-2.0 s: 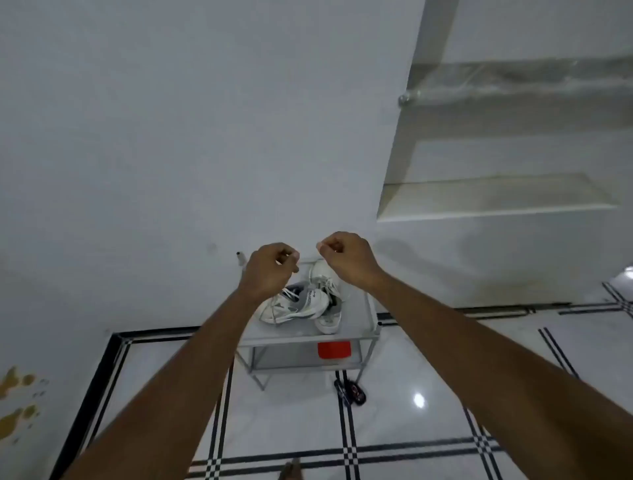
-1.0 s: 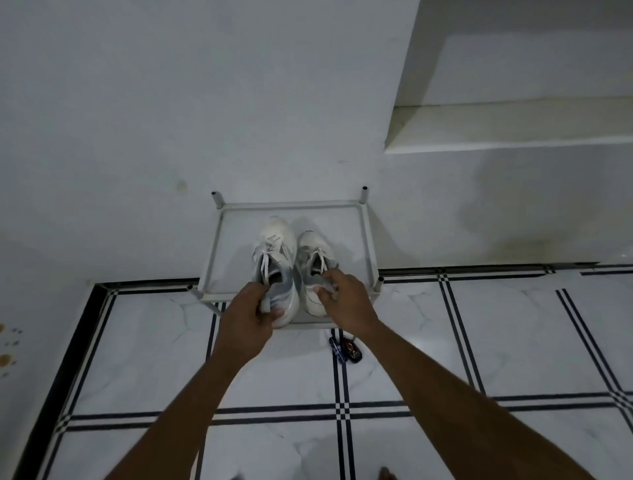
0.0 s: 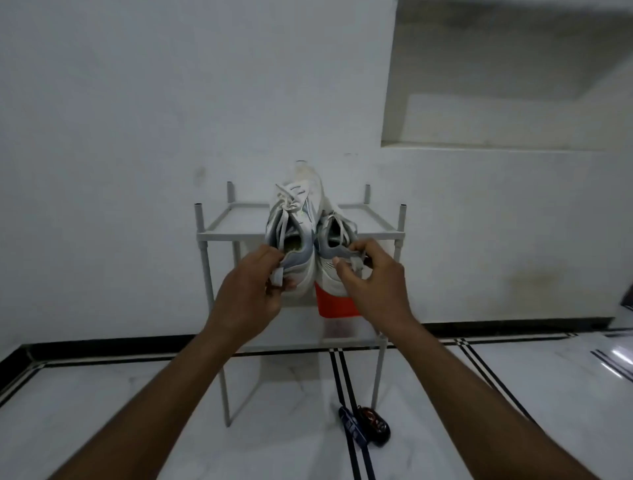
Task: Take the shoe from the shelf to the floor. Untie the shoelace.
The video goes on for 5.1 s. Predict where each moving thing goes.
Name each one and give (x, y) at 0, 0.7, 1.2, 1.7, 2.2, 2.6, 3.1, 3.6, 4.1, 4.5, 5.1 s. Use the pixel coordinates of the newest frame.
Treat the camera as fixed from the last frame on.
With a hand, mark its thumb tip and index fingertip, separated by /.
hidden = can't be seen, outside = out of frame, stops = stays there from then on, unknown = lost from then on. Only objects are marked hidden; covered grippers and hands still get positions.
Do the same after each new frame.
white sneaker: (295, 230) outside outside outside stops
white sneaker: (336, 245) outside outside outside outside outside outside outside outside stops
white shoelace: (337, 226) (338, 454) outside outside outside outside outside outside outside outside outside
left hand: (281, 285)/(288, 271) outside outside outside outside outside outside (321, 467)/(315, 456) outside (302, 432)/(297, 421) outside
right hand: (339, 261)/(346, 255) outside outside outside outside outside outside outside outside outside outside

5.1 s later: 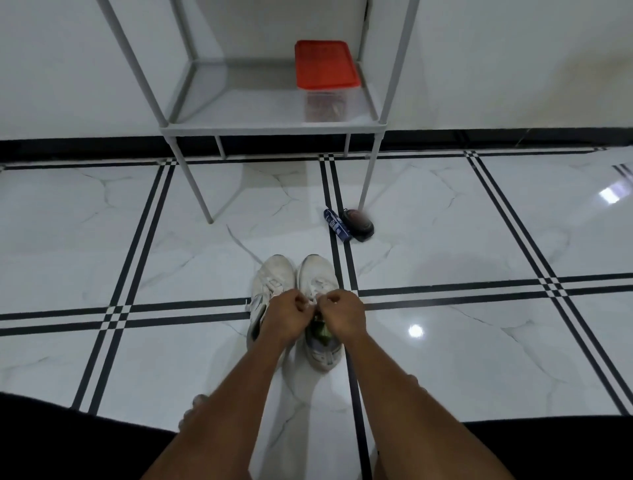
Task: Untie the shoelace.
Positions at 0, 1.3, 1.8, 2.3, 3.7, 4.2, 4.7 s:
right hand: (323, 300)/(322, 312) (375, 255)/(402, 263) (334, 306)/(334, 294) (321, 307)/(321, 305) (326, 303)/(323, 303) (353, 248)/(370, 242) (327, 289)/(323, 287)

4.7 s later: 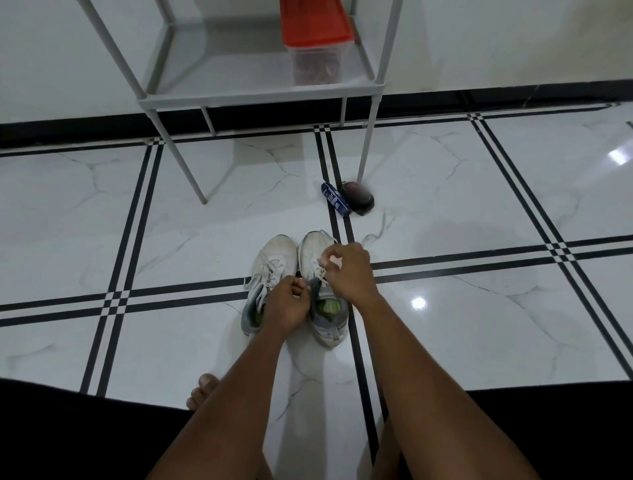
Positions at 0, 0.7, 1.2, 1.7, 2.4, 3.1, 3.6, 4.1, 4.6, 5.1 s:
left hand: (305, 288)/(305, 288) (285, 264)/(287, 272) (319, 273)/(317, 273) (332, 286)/(330, 282) (311, 270)/(312, 269) (294, 265)/(279, 250) (302, 285)/(299, 281) (325, 284)/(325, 272) (329, 281)/(324, 271) (327, 268)/(320, 253)
right hand: (327, 264)/(323, 262) (335, 284)/(344, 287) (335, 284)/(340, 289) (339, 286)/(341, 291) (338, 286)/(342, 296) (337, 285)/(341, 290) (348, 285)/(348, 304) (339, 281)/(337, 284) (346, 283)/(342, 285) (346, 284)/(343, 286)

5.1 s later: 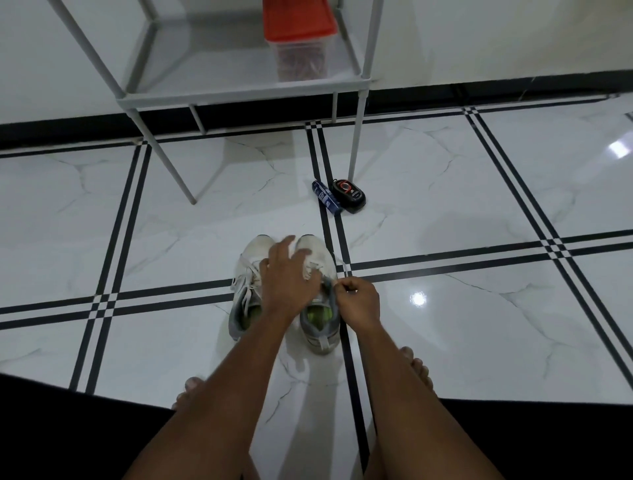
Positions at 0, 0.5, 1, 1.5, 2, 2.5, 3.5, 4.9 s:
white sneaker: (318, 293) (319, 293) (319, 294) (317, 296) (316, 296) (315, 296) (315, 297) (310, 303)
white shoelace: (314, 270) (314, 275) (317, 274) (318, 274) (316, 275) (311, 275) (313, 276) (306, 282)
left hand: (314, 269)/(308, 253) (305, 260)/(293, 240) (311, 262)/(287, 244) (298, 295)/(300, 298) (298, 296)/(301, 294) (299, 295)/(301, 295) (296, 295)/(301, 291) (291, 300)/(296, 296)
right hand: (335, 284)/(333, 287) (338, 285)/(335, 288) (338, 285)/(337, 284) (344, 273)/(341, 268) (328, 266)/(325, 267) (311, 276)/(308, 278) (312, 279)/(330, 255) (309, 290)/(311, 284)

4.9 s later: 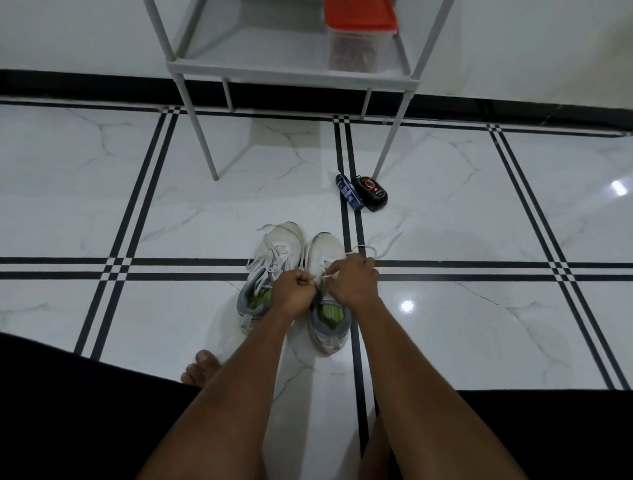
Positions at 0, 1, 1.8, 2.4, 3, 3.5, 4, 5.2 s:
left hand: (309, 286)/(314, 283) (308, 288)/(315, 285) (316, 292)/(322, 269) (329, 281)/(328, 265) (285, 239)/(282, 235) (273, 224)/(265, 221) (321, 265)/(318, 255) (307, 252)/(292, 236)
right hand: (329, 279)/(329, 274) (333, 276)/(334, 273) (323, 277)/(359, 259) (345, 277)/(345, 285) (346, 277)/(347, 285) (348, 277)/(349, 288) (346, 277)/(347, 287) (348, 278)/(345, 292)

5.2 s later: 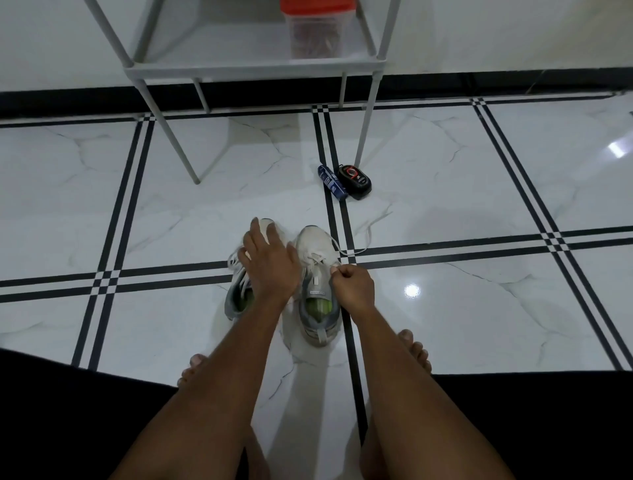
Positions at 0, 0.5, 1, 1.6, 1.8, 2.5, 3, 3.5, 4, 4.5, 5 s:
left hand: (289, 248)/(274, 233) (313, 274)/(314, 269) (317, 273)/(313, 268) (316, 275)/(313, 272) (273, 234)/(270, 235) (263, 221)/(264, 224) (298, 274)/(300, 277) (288, 283)/(293, 280) (285, 283)/(290, 280) stops
right hand: (335, 269)/(333, 284) (336, 274)/(331, 281) (337, 276)/(336, 284) (339, 279)/(337, 290) (341, 280)/(337, 290) (343, 277)/(340, 289) (330, 284)/(319, 260) (327, 270)/(333, 253) (348, 238)/(358, 224) (334, 235)/(329, 234) (310, 272)/(309, 274)

